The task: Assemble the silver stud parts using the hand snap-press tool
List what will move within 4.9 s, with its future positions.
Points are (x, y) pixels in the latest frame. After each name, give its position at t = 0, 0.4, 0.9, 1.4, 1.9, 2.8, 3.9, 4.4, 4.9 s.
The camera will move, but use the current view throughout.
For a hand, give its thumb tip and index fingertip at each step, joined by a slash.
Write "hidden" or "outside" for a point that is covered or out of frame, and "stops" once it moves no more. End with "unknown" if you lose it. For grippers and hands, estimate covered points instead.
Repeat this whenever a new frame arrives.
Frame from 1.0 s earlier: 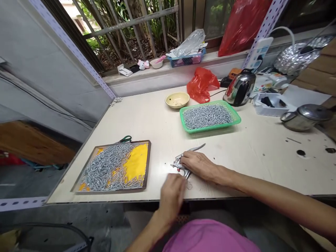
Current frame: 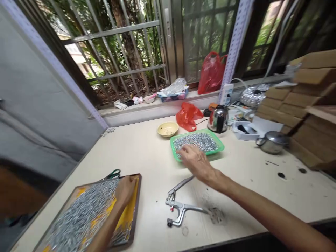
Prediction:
silver hand snap-press pliers: (181, 205) (182, 201) (182, 202) (181, 203) (181, 204) (185, 200) (172, 208) (171, 201) (174, 215)
left hand: (136, 178)/(135, 183) (146, 184)/(143, 190) (177, 209)/(172, 215) (176, 212)/(170, 219) (177, 215)/(171, 222) (185, 210)/(184, 188) (203, 232)/(202, 214) (203, 245)/(202, 221) (118, 197)/(121, 200)
right hand: (183, 157)/(180, 156) (198, 216)/(193, 212) (197, 207)/(193, 209) (196, 208)/(192, 210) (192, 215)/(183, 186) (194, 214)/(190, 191) (185, 183)/(185, 183) (155, 231)/(158, 232) (191, 141)/(186, 140)

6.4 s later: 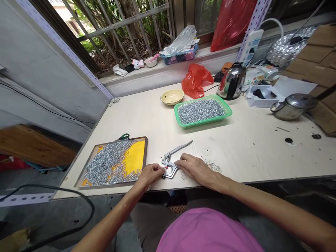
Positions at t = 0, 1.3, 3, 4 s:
silver hand snap-press pliers: (172, 164) (174, 165) (178, 157) (168, 165)
left hand: (166, 169)/(163, 174) (170, 171)/(164, 174) (177, 162)/(181, 152) (184, 175)/(188, 168)
right hand: (179, 166)/(177, 167) (185, 169)/(185, 167) (181, 163)/(183, 154) (184, 155)/(183, 154)

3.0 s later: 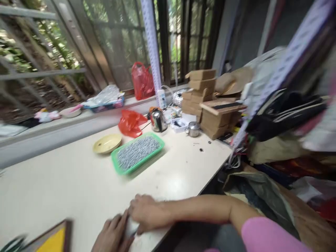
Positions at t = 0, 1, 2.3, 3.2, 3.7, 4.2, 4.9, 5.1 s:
silver hand snap-press pliers: (131, 225) outside outside outside (121, 250) stops
left hand: (129, 236)/(132, 216) outside/(145, 234) outside outside outside outside outside outside
right hand: (134, 235)/(135, 217) (136, 217)/(135, 217) (138, 160)/(138, 157) (129, 248)/(132, 249) (134, 246)/(134, 247) (135, 242)/(135, 245) (131, 251)/(121, 222) (131, 249)/(123, 226)

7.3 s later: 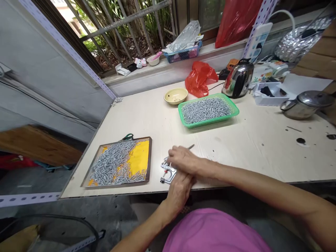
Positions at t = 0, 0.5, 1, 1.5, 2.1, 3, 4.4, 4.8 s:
silver hand snap-press pliers: (171, 169) (170, 173) (171, 171) (174, 169) (173, 168) (173, 169) (181, 164) (170, 168)
left hand: (192, 181)/(196, 176) (141, 163)/(144, 160) (137, 146)/(139, 148) (162, 166)/(160, 170) (167, 173)/(163, 178) (169, 174)/(164, 179) (180, 171)/(184, 163) (193, 183)/(197, 176)
right hand: (173, 163)/(173, 164) (160, 161)/(158, 163) (196, 122)/(193, 118) (185, 175)/(184, 174) (184, 175)/(185, 174) (185, 178)/(178, 152) (186, 172)/(187, 161) (189, 150)/(190, 150)

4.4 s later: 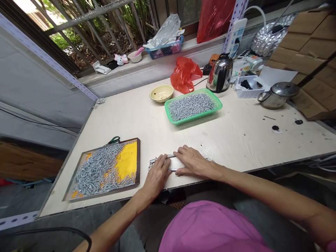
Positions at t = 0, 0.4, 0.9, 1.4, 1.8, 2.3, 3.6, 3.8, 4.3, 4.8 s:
silver hand snap-press pliers: (171, 164) (160, 169) (159, 167) (161, 170) (161, 170) (162, 169) (162, 171) (162, 171) (162, 171) (164, 167)
left hand: (170, 171)/(173, 162) (183, 181)/(186, 173) (176, 184)/(183, 173) (135, 156)/(139, 153) (128, 148)/(131, 148) (130, 147)/(132, 148) (129, 157)/(129, 155) (127, 164)/(126, 161) (120, 170)/(118, 169) (157, 170)/(154, 176)
right hand: (176, 171)/(176, 159) (177, 148)/(178, 149) (150, 178)/(151, 180) (169, 116)/(167, 115) (182, 140)/(177, 138) (175, 170)/(173, 174) (140, 159)/(139, 157) (123, 160)/(125, 161) (123, 164)/(122, 164) (176, 171)/(177, 170)

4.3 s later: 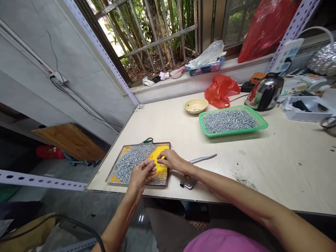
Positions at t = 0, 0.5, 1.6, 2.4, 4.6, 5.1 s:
silver hand snap-press pliers: (192, 178) (193, 173) (195, 172) (195, 174) (200, 167) (194, 174)
left hand: (158, 163)/(154, 163) (189, 174)/(184, 179) (195, 177)/(185, 183) (197, 182)/(186, 186) (199, 170)/(200, 161) (219, 188)/(223, 181)
right hand: (159, 159)/(158, 159) (207, 180)/(207, 180) (209, 174)/(210, 178) (210, 175)/(211, 179) (205, 175)/(205, 162) (206, 155)/(206, 155)

